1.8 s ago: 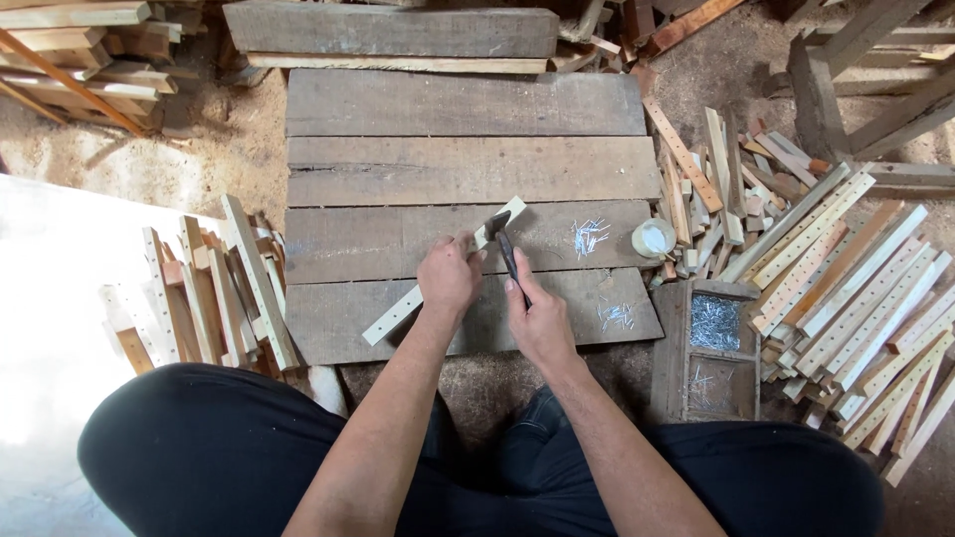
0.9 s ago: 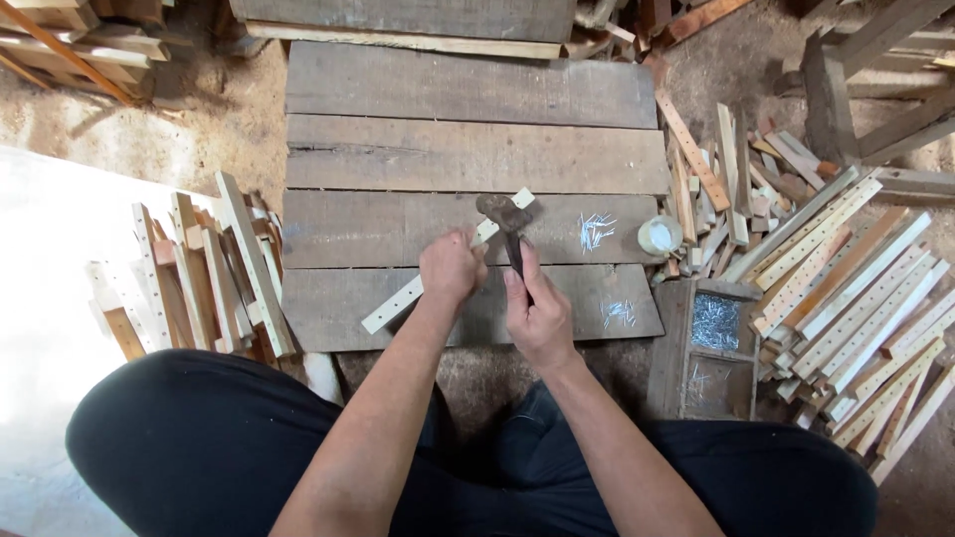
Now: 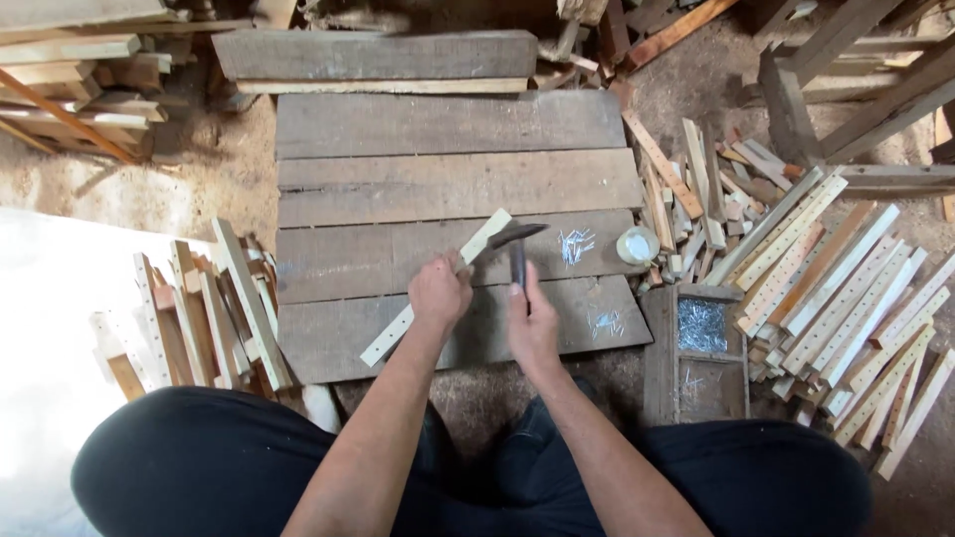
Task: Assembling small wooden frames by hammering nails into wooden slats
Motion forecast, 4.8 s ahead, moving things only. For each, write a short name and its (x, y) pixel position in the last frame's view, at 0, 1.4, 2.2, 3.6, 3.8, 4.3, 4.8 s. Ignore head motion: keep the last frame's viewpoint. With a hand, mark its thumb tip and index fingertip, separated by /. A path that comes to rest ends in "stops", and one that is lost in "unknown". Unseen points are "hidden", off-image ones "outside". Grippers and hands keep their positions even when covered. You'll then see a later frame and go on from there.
dark metal hammer: (516, 261) (525, 298) (525, 298) (528, 292) (529, 288) (508, 246) (505, 248)
small steel nail: hidden (529, 282) (491, 275) (465, 241) (467, 241) hidden hidden
left hand: (464, 274)/(456, 265) (528, 292)/(530, 283) (490, 269)/(493, 268) (467, 240)/(470, 242) (469, 239)/(470, 241) (472, 248)/(475, 245) (471, 251)/(474, 245)
right hand: (515, 293)/(524, 266) (539, 272)/(539, 259) (494, 270)/(491, 268) (515, 309)/(525, 316) (513, 305)/(523, 314) (517, 269)/(516, 240) (512, 279)/(511, 245)

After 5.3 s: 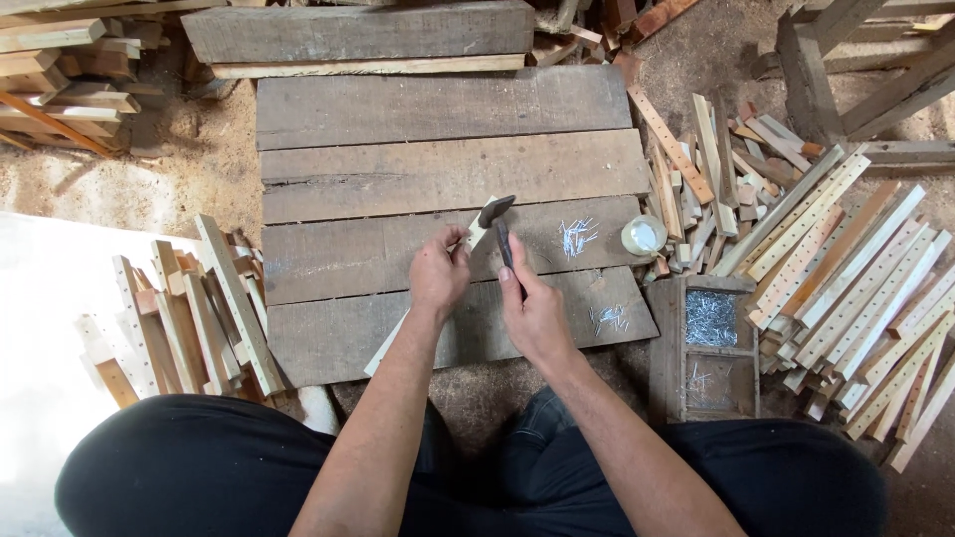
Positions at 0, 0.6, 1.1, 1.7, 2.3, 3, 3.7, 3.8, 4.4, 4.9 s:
dark metal hammer: (503, 242) (491, 251) (506, 250) (538, 287) (538, 287) (538, 287) (538, 287) (538, 287) (534, 283) (547, 254)
long pale perforated slat frame: (433, 286) (433, 287) (436, 286) (431, 252) (432, 310) (437, 314) stops
small steel nail: hidden hidden hidden hidden hidden (594, 297) (483, 260) (480, 259) (466, 257) hidden
left hand: (464, 251)/(467, 236) (466, 247)/(461, 235) (464, 249)/(445, 249) (417, 253)/(417, 260) (482, 282)/(467, 268) (485, 284)/(467, 260) (474, 263)/(475, 264) (476, 263)/(479, 264) (465, 258)/(470, 257) (470, 263)/(474, 258)
right hand: (509, 275)/(510, 238) (494, 286)/(495, 246) (511, 281)/(516, 250) (503, 286)/(499, 285) (582, 281)/(588, 278) (585, 298)/(583, 301) (494, 262)/(487, 245) (485, 263)/(483, 246) (516, 296)/(541, 296) (540, 288)/(541, 261)

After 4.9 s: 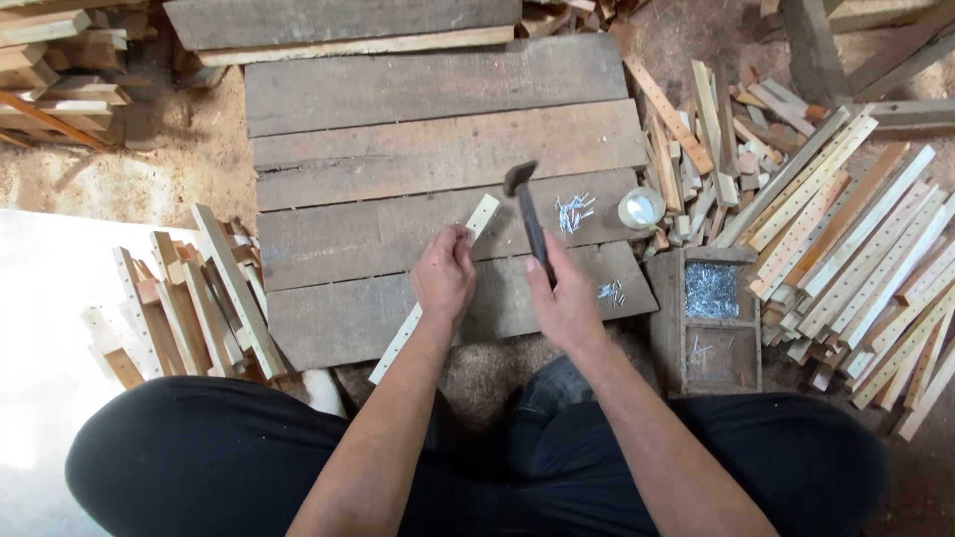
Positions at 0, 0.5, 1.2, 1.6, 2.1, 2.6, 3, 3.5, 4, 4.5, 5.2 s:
dark metal hammer: (533, 227) (495, 244) (499, 246) (490, 244) (505, 234) (495, 243) (498, 246) (523, 272) stops
long pale perforated slat frame: (434, 288) (429, 288) (431, 287) (429, 287) (427, 289) (431, 285) (426, 289) (451, 282) (474, 303) (471, 300) (500, 263)
left hand: (461, 241)/(466, 236) (460, 239)/(464, 235) (470, 254)/(471, 236) (468, 251)/(464, 235) (469, 250)/(459, 237) (471, 247)/(456, 235) (466, 251)/(451, 243) (444, 222)/(476, 228) (462, 248)/(479, 238) (449, 241)/(470, 233) (501, 252)/(530, 290)
right hand: (529, 262)/(530, 235) (508, 281)/(507, 251) (500, 278)/(500, 256) (501, 278)/(494, 258) (512, 272)/(506, 260) (498, 276)/(505, 291) (507, 276)/(504, 290) (532, 253)/(527, 250) (496, 299)/(488, 289) (470, 306)/(471, 295) (509, 266)/(509, 268)

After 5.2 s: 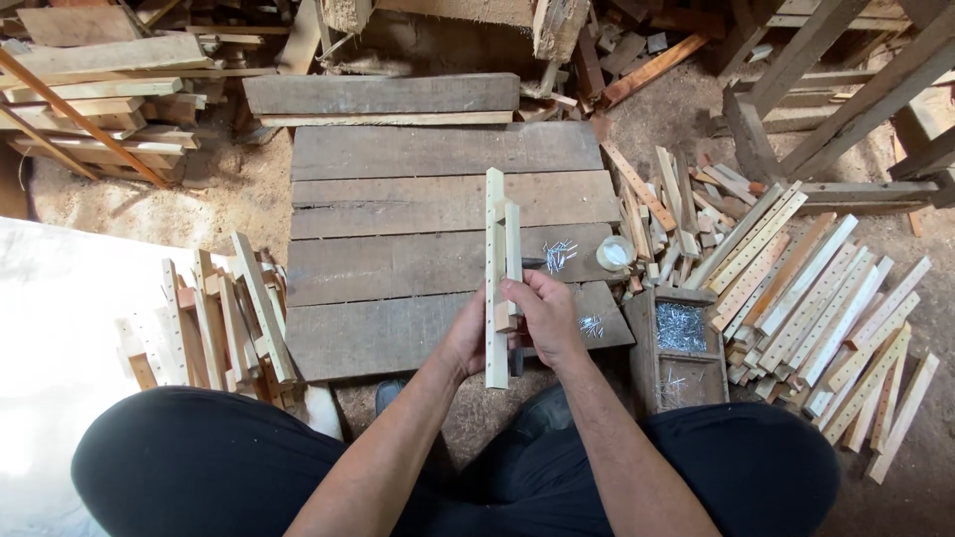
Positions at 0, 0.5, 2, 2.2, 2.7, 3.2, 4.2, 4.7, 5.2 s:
long pale perforated slat frame: (498, 277) (500, 275) (476, 265) (435, 272) (235, 302) (211, 324) hidden hidden hidden
left hand: (499, 270)/(522, 304) (502, 263)/(519, 299) (489, 274)/(489, 270) (440, 287)/(442, 269) (243, 331)/(229, 322) (224, 324)/(215, 326) (661, 291)/(660, 271) (619, 279)/(615, 268) (661, 276)/(657, 267)
right hand: (506, 278)/(505, 282) (505, 277)/(503, 279) (495, 280)/(500, 265) (445, 298)/(448, 286) (282, 327)/(278, 329) (252, 356)/(249, 337) (649, 283)/(642, 281) (656, 270)/(662, 263) (688, 249)/(685, 259)

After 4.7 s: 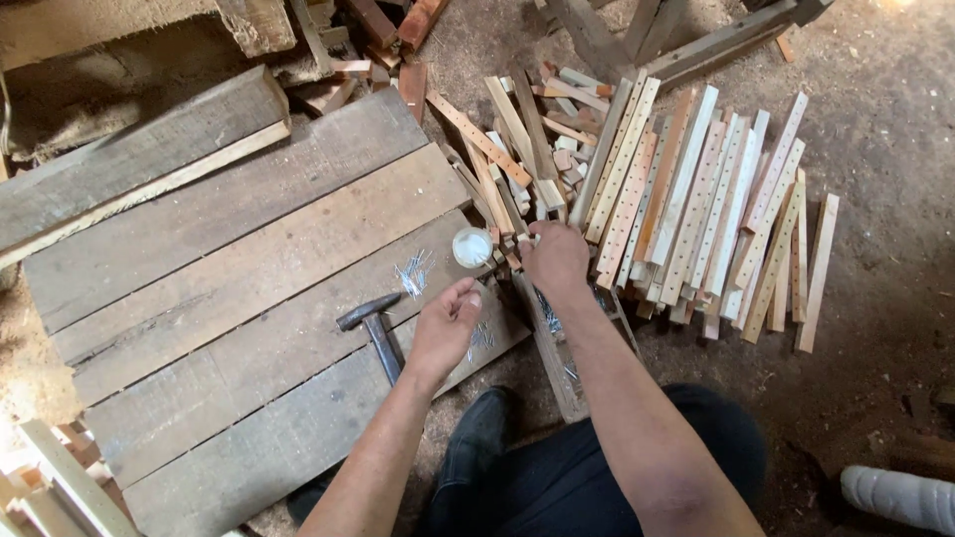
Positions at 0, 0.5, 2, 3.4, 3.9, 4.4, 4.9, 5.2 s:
short pale slat with end blocks: hidden (546, 197) (468, 273) (461, 272) (469, 263) (449, 266) (405, 245) (412, 240)
short gray-brown slat with end blocks: hidden (491, 188) (500, 195) (448, 266) (465, 265) (451, 271) (400, 253) (404, 250)
short slat with pink end blocks: hidden hidden hidden hidden (508, 244) (476, 267) (427, 240) (429, 235)
left hand: (475, 299)/(471, 279) (517, 275)/(515, 258) (470, 280)/(477, 274) (485, 260)/(474, 264) (511, 249)/(484, 250) (493, 275)/(473, 267) (446, 249)/(426, 250) (442, 241)/(421, 238)
right hand: (523, 249)/(529, 235) (538, 228)/(544, 233) (515, 237)/(524, 236) (542, 214)/(538, 210) (532, 299)/(518, 275) (518, 219)/(520, 210) (480, 211)/(479, 199) (474, 232)/(466, 228)

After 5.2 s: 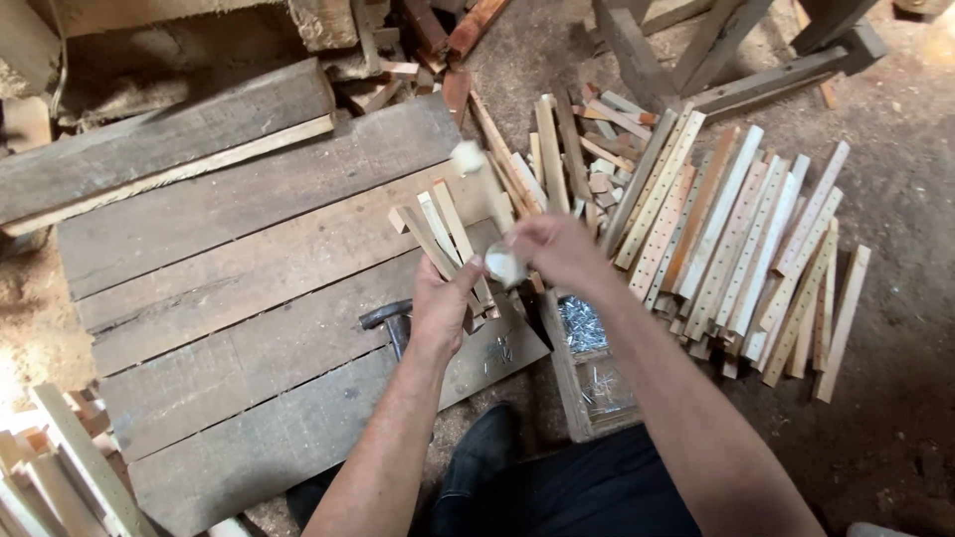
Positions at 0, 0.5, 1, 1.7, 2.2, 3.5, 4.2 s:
short pale slat with end blocks: (446, 251) (468, 269) (462, 261) (467, 260) (292, 343) (165, 413) (165, 413)
short gray-brown slat with end blocks: (437, 260) (452, 272) (450, 256) (452, 251) (273, 341) (158, 413) (158, 413)
short slat with pink end blocks: (464, 248) (486, 263) (481, 251) (487, 250) (312, 330) (184, 403) (184, 403)
short slat with white end blocks: (491, 212) (479, 274) (474, 260) (480, 259) (299, 340) (197, 399) (197, 399)
short orange-tan slat with end blocks: hidden (534, 237) (516, 205) (555, 209) (332, 331) (369, 340) (383, 353)
left hand: (476, 255)/(454, 249) (509, 276)/(476, 263) (501, 262)/(470, 251) (502, 261)/(473, 252) (323, 337)/(309, 327) (378, 343)/(375, 341) (387, 354)/(384, 332)
right hand: (509, 250)/(500, 244) (567, 242)/(568, 235) (531, 257)/(529, 258) (545, 231)/(541, 221) (329, 349)/(337, 348) (396, 359)/(396, 357) (456, 351)/(461, 350)

